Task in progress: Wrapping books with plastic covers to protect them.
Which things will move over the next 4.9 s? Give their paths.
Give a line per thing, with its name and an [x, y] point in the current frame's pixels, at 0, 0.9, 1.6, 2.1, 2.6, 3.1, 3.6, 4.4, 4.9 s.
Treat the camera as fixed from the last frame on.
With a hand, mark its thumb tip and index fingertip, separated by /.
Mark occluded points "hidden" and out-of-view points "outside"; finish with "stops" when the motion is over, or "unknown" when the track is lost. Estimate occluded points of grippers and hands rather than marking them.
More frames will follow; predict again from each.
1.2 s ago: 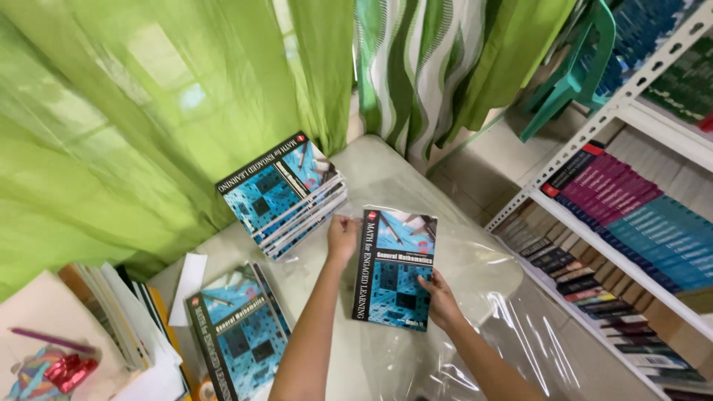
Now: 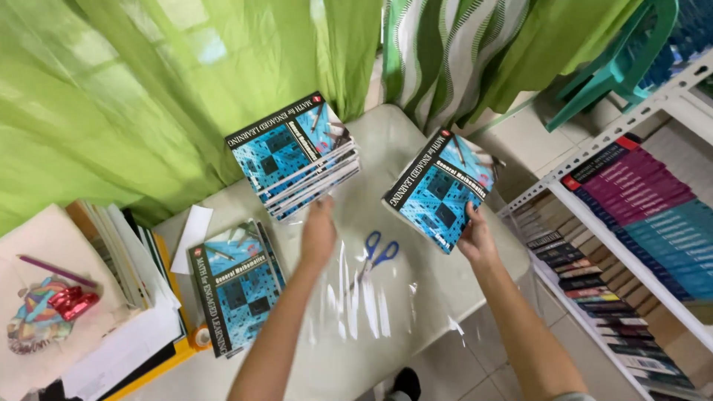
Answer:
blue General Mathematics textbook: [443, 190] [424, 249] [356, 279] [342, 274] [336, 273] [353, 268] [378, 267] [352, 267] [352, 268]
clear plastic cover sheet: [396, 278] [388, 283] [402, 281] [396, 278] [400, 278] [410, 274] [419, 270] stops
left hand: [321, 223]/[329, 201] [309, 281]/[284, 245] [281, 241]/[264, 237] [298, 265]/[251, 227] [328, 285]/[293, 253] [336, 262]/[326, 256] [339, 248]/[335, 247] [329, 285]/[334, 266] [331, 282]/[334, 267]
right hand: [470, 202]/[463, 195] [448, 254]/[448, 243] [379, 277]/[377, 263] [366, 266]/[371, 254] [355, 283]/[375, 259] [378, 275]/[382, 258] [401, 271]/[404, 252] [361, 275]/[371, 259] [375, 260]/[377, 259]

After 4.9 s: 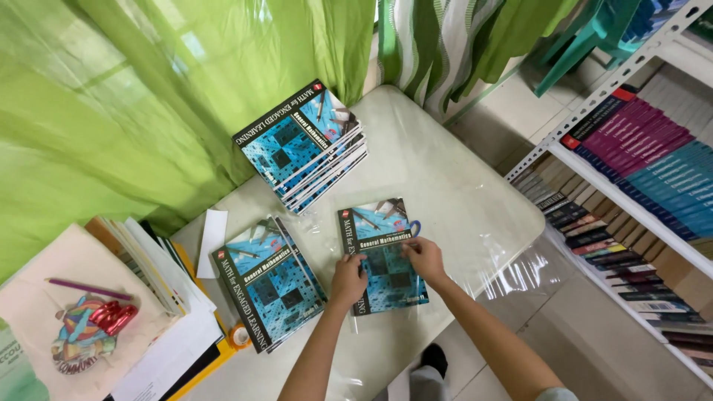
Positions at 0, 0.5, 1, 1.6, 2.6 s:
blue General Mathematics textbook: [382, 256] [389, 257] [402, 256] [413, 255] [389, 257]
blue-handled scissors: [414, 228] hidden hidden hidden [344, 221]
left hand: [364, 272]/[364, 257] [360, 257]/[344, 249] [373, 253]/[379, 251] [394, 253]/[390, 245] [344, 246]/[337, 240]
right hand: [404, 246]/[404, 245] [424, 249]/[424, 251] [432, 245]/[431, 250] [442, 244]/[440, 246] [426, 247]/[425, 252]

